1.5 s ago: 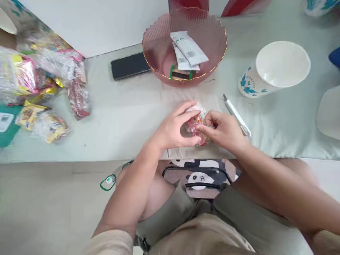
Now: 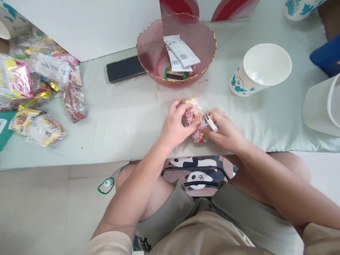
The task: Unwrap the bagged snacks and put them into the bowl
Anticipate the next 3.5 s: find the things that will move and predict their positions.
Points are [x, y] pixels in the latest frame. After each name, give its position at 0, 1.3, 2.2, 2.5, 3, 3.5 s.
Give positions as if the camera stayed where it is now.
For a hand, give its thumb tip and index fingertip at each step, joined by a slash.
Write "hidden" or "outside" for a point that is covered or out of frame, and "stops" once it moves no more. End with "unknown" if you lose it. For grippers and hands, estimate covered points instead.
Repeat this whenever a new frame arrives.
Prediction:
white utility knife: [211, 123] [215, 116] [202, 125] [218, 125] [242, 106] [246, 110]
yellow and red snack bars: [195, 121] [191, 109] [177, 101] [180, 107] [197, 120] [195, 121]
clear plastic wrap: [197, 119] [193, 105] [177, 99] [181, 105] [199, 119] [196, 120]
left hand: [197, 122]/[193, 108] [193, 113]/[189, 105] [174, 104]/[166, 97] [174, 107]/[167, 102] [189, 118]/[172, 98] [182, 116]/[180, 108]
right hand: [200, 128]/[207, 127] [215, 118]/[205, 123] [198, 131]/[202, 140] [218, 130]/[218, 134] [238, 111]/[237, 101] [216, 128]/[211, 131]

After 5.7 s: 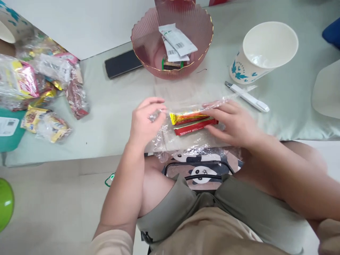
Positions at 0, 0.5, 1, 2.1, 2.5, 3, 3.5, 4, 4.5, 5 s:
yellow and red snack bars: [193, 122] [192, 126] [216, 113] [156, 50] stops
clear plastic wrap: [192, 129] [183, 117] [188, 127] [177, 132] [186, 124] [190, 119] [201, 108] [201, 115] [195, 117] [198, 108]
left hand: [164, 112]/[168, 110] [155, 81]/[153, 93] [149, 87]/[151, 95] [151, 89]/[154, 99] [147, 84]/[151, 92] [126, 69]/[139, 86] [155, 94]/[153, 101] [168, 101]/[165, 98] [144, 81]/[148, 88] [157, 94]/[160, 98]
right hand: [207, 125]/[198, 114] [201, 127]/[195, 121] [219, 125]/[217, 122] [210, 149]/[209, 114] [224, 107]/[219, 110] [238, 89]/[229, 95] [257, 78]/[247, 90] [250, 82]/[240, 93] [247, 90]/[238, 97] unknown

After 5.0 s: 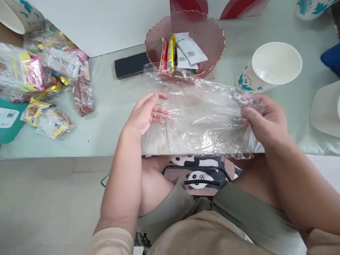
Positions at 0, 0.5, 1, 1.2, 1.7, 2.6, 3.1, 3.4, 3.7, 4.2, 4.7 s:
clear plastic wrap: [205, 115] [206, 126] [204, 125] [205, 118] [207, 118] [203, 114] [201, 113] [198, 113] [200, 117] [198, 120] [193, 129]
left hand: [167, 98]/[168, 101] [172, 110]/[169, 102] [171, 106]/[164, 103] [165, 100]/[158, 104] [157, 96]/[157, 100] [161, 99]/[156, 90] [165, 107]/[160, 94] [163, 111]/[160, 101] [164, 109]/[162, 107] [165, 102]/[156, 95] [189, 111]/[185, 91]

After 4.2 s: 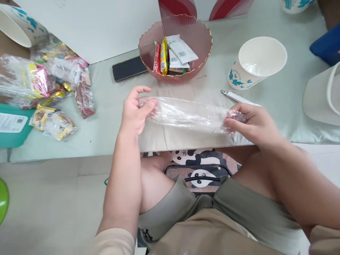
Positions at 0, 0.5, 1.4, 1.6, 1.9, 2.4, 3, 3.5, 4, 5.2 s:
clear plastic wrap: [190, 115] [186, 124] [199, 130] [199, 117] [199, 120] [200, 117] [200, 120] [253, 57] hidden hidden
red and brown snack bars: [84, 98] [84, 98] [84, 98] [84, 98] [84, 98] [84, 98] [84, 98] [84, 98] [84, 98] [111, 86]
clear plastic wrap: [84, 98] [84, 98] [84, 98] [84, 98] [84, 98] [84, 98] [84, 98] [84, 98] [84, 98] [112, 88]
left hand: [158, 99]/[150, 94] [180, 106]/[177, 88] [199, 113]/[198, 115] [201, 114]/[195, 95] [201, 117]/[200, 112] [200, 121]/[198, 108] [204, 124]/[201, 115] [203, 117]/[201, 109] [199, 119]/[197, 112] [88, 105]/[91, 130]
right hand: [221, 122]/[224, 122] [192, 140]/[190, 141] [210, 113]/[206, 117] [199, 117]/[204, 107] [204, 115]/[206, 115] [203, 121]/[205, 113] [206, 131]/[199, 128] [259, 56]/[264, 61] [248, 81]/[249, 82] [111, 105]/[116, 109]

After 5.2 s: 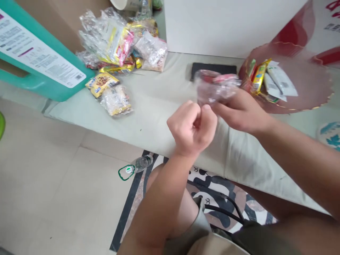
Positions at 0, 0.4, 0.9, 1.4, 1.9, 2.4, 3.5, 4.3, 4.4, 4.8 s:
white utility knife: [334, 157] [334, 157] [327, 149] [332, 155] [321, 155] outside stops
red and brown snack bars: [217, 85] [293, 152] [305, 141] [315, 142] [271, 138] [292, 150] [295, 149] stops
clear plastic wrap: [217, 87] [288, 148] [292, 139] [295, 138] [258, 133] [272, 142] [266, 139] [305, 158] [294, 161] [257, 156]
left hand: [214, 101]/[196, 128] [319, 157]/[294, 143] [307, 133]/[282, 125] [309, 135]/[282, 128] [253, 128]/[247, 117] [252, 134]/[255, 137] [226, 121]/[229, 122] [276, 157]/[256, 154] [268, 156]/[254, 154] [235, 128]/[239, 128]
right hand: [207, 104]/[202, 109] [293, 155]/[294, 135] [325, 156]/[318, 152] [313, 164]/[298, 169] [314, 161]/[309, 167] [291, 159]/[280, 149] [318, 159]/[315, 142] outside outside/[322, 181] [301, 159]/[287, 152]

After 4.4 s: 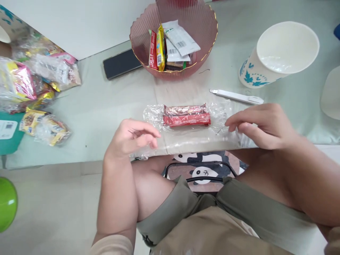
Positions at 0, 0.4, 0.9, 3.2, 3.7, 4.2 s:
clear plastic wrap: [191, 126] [186, 129] [191, 119] [193, 127] [193, 121] [186, 119]
left hand: [158, 135]/[158, 135] [155, 113]/[159, 112] [148, 86]/[149, 99] [162, 105]/[162, 110] [157, 97]/[156, 98] [153, 86]/[149, 90]
right hand: [234, 124]/[229, 131] [220, 115]/[212, 113] [242, 89]/[227, 84] [208, 26]/outside [230, 93]/[226, 95] [223, 120]/[229, 85]

